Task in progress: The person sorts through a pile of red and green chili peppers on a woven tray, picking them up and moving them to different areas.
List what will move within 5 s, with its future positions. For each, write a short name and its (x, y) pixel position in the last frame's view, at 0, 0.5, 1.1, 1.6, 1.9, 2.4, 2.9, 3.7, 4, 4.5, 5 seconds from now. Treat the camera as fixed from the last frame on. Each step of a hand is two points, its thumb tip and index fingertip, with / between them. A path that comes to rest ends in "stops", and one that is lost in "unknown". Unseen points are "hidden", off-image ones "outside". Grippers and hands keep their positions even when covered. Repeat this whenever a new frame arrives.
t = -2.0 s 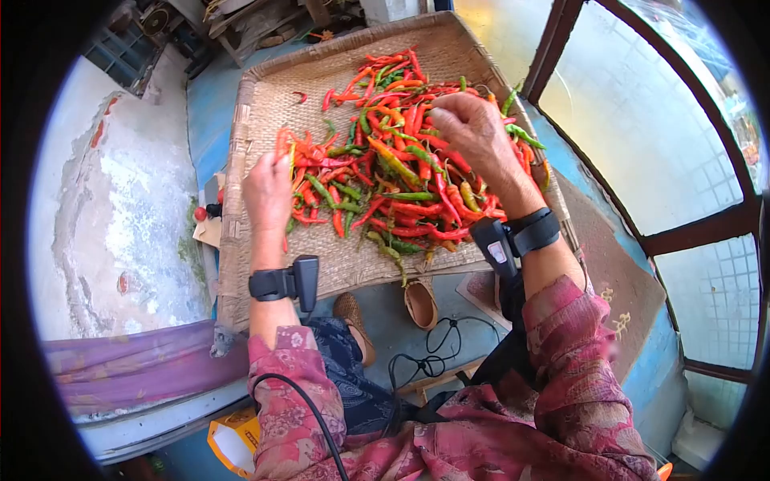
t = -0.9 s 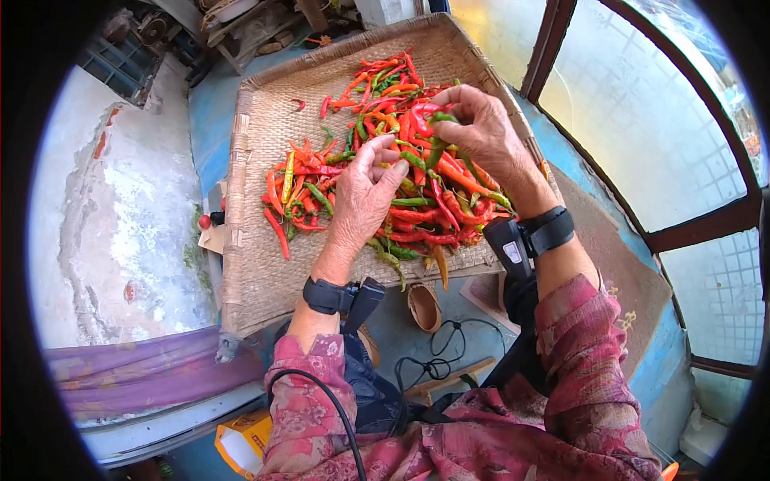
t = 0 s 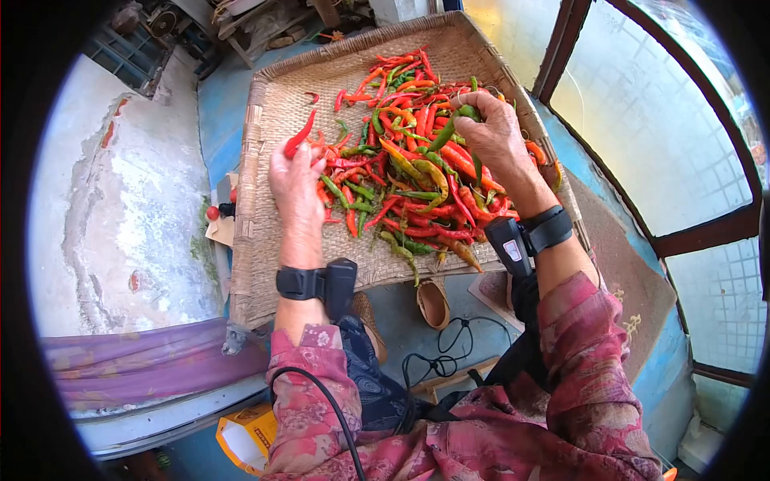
green chili: (445, 132) (387, 136) hidden hidden hidden hidden hidden hidden hidden hidden hidden
tapered green chili: (476, 165) (433, 133) (320, 168) (260, 194) (270, 197) stops
olive yellow chili: hidden hidden hidden (424, 166) (424, 151) (303, 154) hidden hidden hidden hidden hidden
crooked light green chili: hidden hidden hidden hidden hidden (427, 153) (433, 126) (394, 168) (384, 193) hidden hidden
orange-red chili: hidden hidden hidden hidden hidden hidden hidden hidden hidden (409, 145) (320, 146)
left hand: (308, 142)/(301, 138) (395, 160)/(386, 166) (430, 175)/(432, 195) (278, 162)/(290, 162) (387, 156)/(389, 150) (302, 147)/(311, 146) (297, 146)/(307, 144) (390, 151)/(393, 142) (373, 169)/(386, 153) (332, 162)/(329, 153) (326, 164)/(323, 163)
right hand: (460, 122)/(455, 106) (412, 136)/(410, 136) (400, 133)/(409, 131) (426, 171)/(444, 162) (437, 156)/(439, 144) (440, 156)/(445, 152) (442, 137)/(449, 139) (423, 157)/(427, 151) (407, 168)/(408, 153) (421, 113)/(420, 130) (462, 143)/(465, 136)

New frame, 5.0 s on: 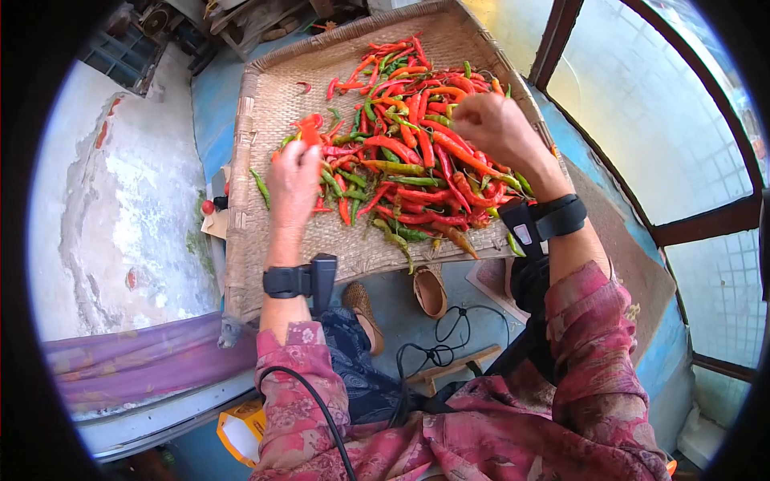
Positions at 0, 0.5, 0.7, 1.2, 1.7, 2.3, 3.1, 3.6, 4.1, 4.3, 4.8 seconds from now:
thick yellow-green chili: (397, 167) (397, 167) (419, 163) (289, 148) (282, 186) stops
orange chili: hidden hidden (446, 106) (435, 93) (361, 125) hidden hidden hidden hidden hidden hidden
long red chili: hidden hidden hidden hidden hidden hidden (448, 69) (416, 92) (360, 130) (347, 121) hidden
left hand: (316, 152)/(313, 151) (394, 169)/(400, 155) (402, 169)/(405, 157) (295, 154)/(286, 149) (374, 155)/(373, 153) (413, 245)/(389, 211) (408, 135)/(403, 134) (372, 131)/(377, 130) (344, 140)/(342, 142) (353, 137)/(360, 144) (337, 149)/(330, 134)
right hand: (454, 127)/(458, 121) (468, 148)/(477, 145) (465, 124)/(474, 120) (438, 112)/(444, 123) (390, 139)/(400, 148) (419, 156)/(424, 145) (478, 79)/(476, 81) (436, 94)/(430, 104) (383, 145)/(382, 145) (389, 157)/(391, 153) (464, 135)/(478, 137)

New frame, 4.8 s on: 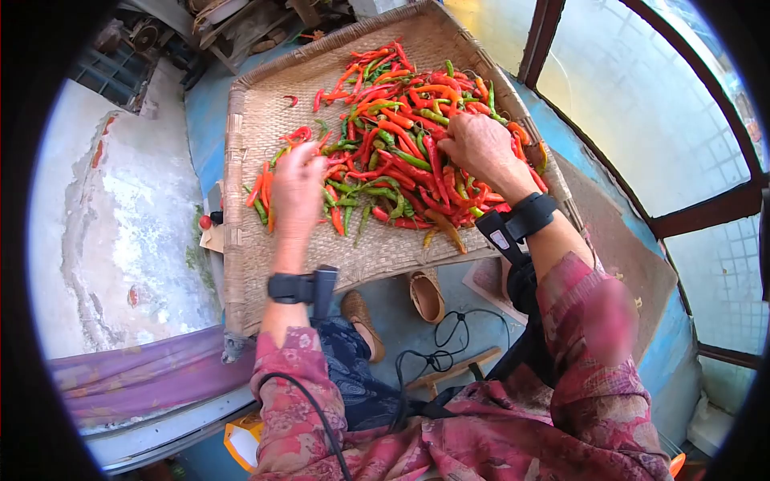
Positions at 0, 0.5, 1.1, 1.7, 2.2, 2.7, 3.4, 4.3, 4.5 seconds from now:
broad red chili: hidden (434, 71) (379, 108) (261, 175) (259, 188) hidden hidden hidden hidden
wrinkled crimson chili: hidden (418, 174) (418, 174) (418, 174) (422, 161) (272, 169) hidden hidden hidden
left hand: (321, 162)/(313, 148) (389, 152)/(384, 150) (270, 166)/(263, 158) (259, 179)/(249, 179) (434, 186)/(416, 174) (281, 181)/(270, 176) (393, 179)/(393, 167) (424, 176)/(430, 167) (408, 149)/(407, 140)
right hand: (447, 140)/(462, 141) (446, 97)/(447, 100) (389, 123)/(392, 133) (434, 149)/(439, 146) (453, 183)/(469, 171) (457, 154)/(467, 152) (384, 146)/(392, 151) (469, 128)/(477, 125) (468, 105)/(474, 107)

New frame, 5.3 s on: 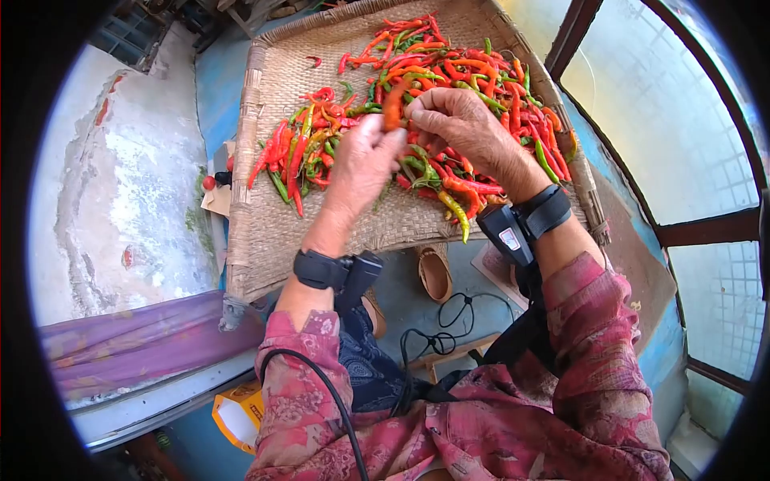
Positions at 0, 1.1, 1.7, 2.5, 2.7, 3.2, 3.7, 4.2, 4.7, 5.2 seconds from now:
curved red chili: hidden (407, 108) (288, 110) (272, 153) (268, 164) (268, 164) (268, 164) hidden hidden hidden
curved yellow-green chili: (456, 213) (427, 140) (398, 154) (295, 134) (299, 147) (311, 184) stops
straight red chili: hidden (491, 79) (439, 98) (442, 101) (412, 116) (277, 118) hidden hidden hidden hidden
long scarlet chili: hidden hidden hidden hidden hidden hidden hidden (306, 104) (274, 142) hidden
long orange chili: hidden hidden hidden hidden hidden hidden hidden (463, 88) (379, 91) (283, 140)
left hand: (399, 124)/(398, 124) (393, 122)/(387, 115) (290, 124)/(279, 117) (306, 133)/(301, 131) (345, 135)/(340, 130) (283, 134)/(273, 127) (428, 138)/(426, 131) (283, 120)/(279, 120) (402, 112)/(403, 121) (370, 122)/(369, 119)
right hand: (416, 115)/(416, 124) (495, 70)/(493, 82) (434, 97)/(441, 108) (437, 96)/(445, 112) (407, 115)/(412, 127) (476, 101)/(482, 102) (464, 166)/(479, 153) (486, 124)/(492, 120) (437, 140)/(434, 127) (478, 128)/(482, 125)

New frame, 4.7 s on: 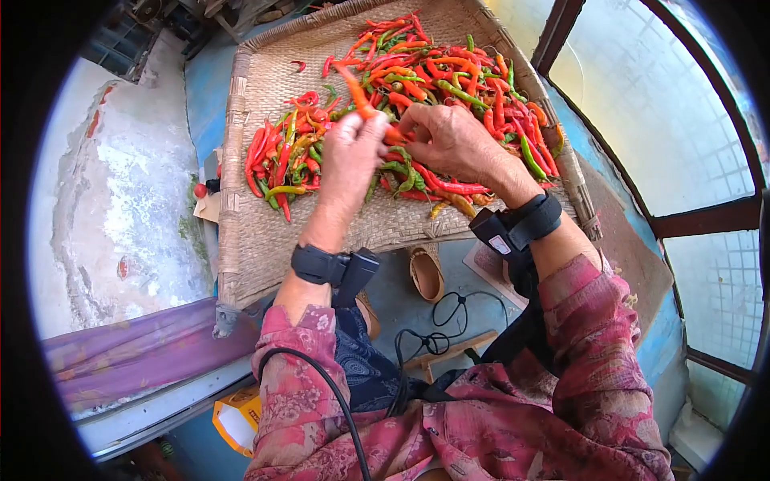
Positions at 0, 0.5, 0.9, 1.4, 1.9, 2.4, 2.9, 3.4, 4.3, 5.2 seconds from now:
long orange chili: (357, 94) (268, 147) (268, 147) (268, 147) (268, 147) (268, 147) hidden hidden hidden hidden
thick green chili: hidden hidden hidden (405, 173) (349, 141) (303, 162) stops
olive green chili: hidden hidden hidden hidden (391, 179) (346, 163) (297, 148) hidden hidden hidden
dark red chili: hidden hidden hidden hidden hidden hidden (444, 126) (434, 123) (423, 109) hidden
left hand: (380, 114)/(382, 123) (351, 125)/(351, 122) (370, 135)/(370, 128) (372, 158)/(375, 150) (322, 144)/(323, 134) (388, 184)/(402, 176) (293, 152)/(293, 141) (350, 187)/(342, 185) (301, 144)/(288, 142) (255, 157)/(243, 146)
right hand: (417, 141)/(414, 127) (459, 126)/(464, 123) (460, 125)/(466, 122) (436, 138)/(442, 136) (442, 125)/(446, 122) (449, 175)/(455, 171) (447, 146)/(454, 144) (426, 93)/(443, 109) (424, 81)/(429, 97) (497, 97)/(508, 102)

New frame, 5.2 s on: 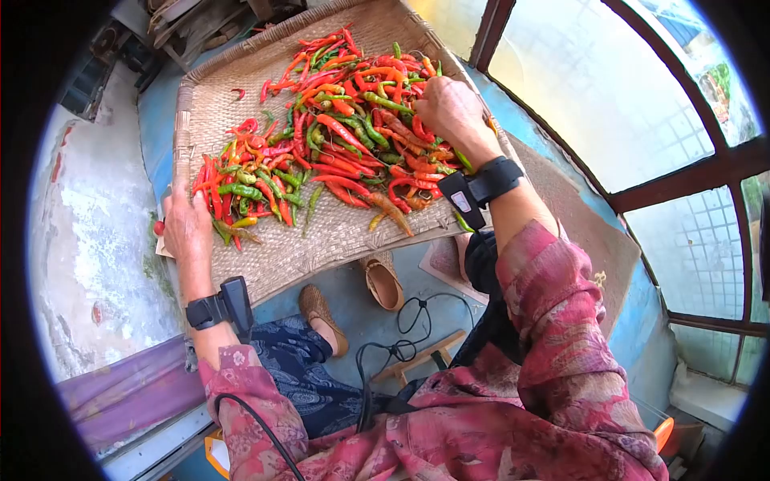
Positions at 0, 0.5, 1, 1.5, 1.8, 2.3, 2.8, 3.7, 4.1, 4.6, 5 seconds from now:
bright red chili: hidden (407, 102) (334, 120) (203, 175) hidden hidden hidden hidden hidden hidden hidden
orange-red chili: hidden hidden hidden hidden hidden (332, 134) (206, 175) hidden hidden hidden hidden
lime green chili: hidden hidden hidden hidden hidden hidden (374, 106) (191, 148) (195, 170) (200, 198) hidden
short orange chili: hidden hidden hidden hidden hidden hidden hidden hidden (381, 101) (296, 143) (214, 178)
left hand: (199, 192)/(187, 182) (297, 155)/(296, 151) (332, 146)/(324, 129) (204, 180)/(195, 173) (255, 172)/(247, 159) (342, 156)/(333, 145) (197, 177)/(182, 169) (212, 150)/(222, 159) (234, 172)/(227, 167) (304, 161)/(309, 158) (223, 177)/(213, 166)
right hand: (423, 100)/(435, 103) (403, 62)/(410, 57) (350, 92)/(344, 94) (420, 139)/(412, 131) (417, 129)/(414, 124) (344, 135)/(350, 135) (396, 119)/(409, 118) (383, 126)/(403, 131) (385, 116)/(401, 120) (356, 139)/(363, 138) (469, 129)/(478, 117)

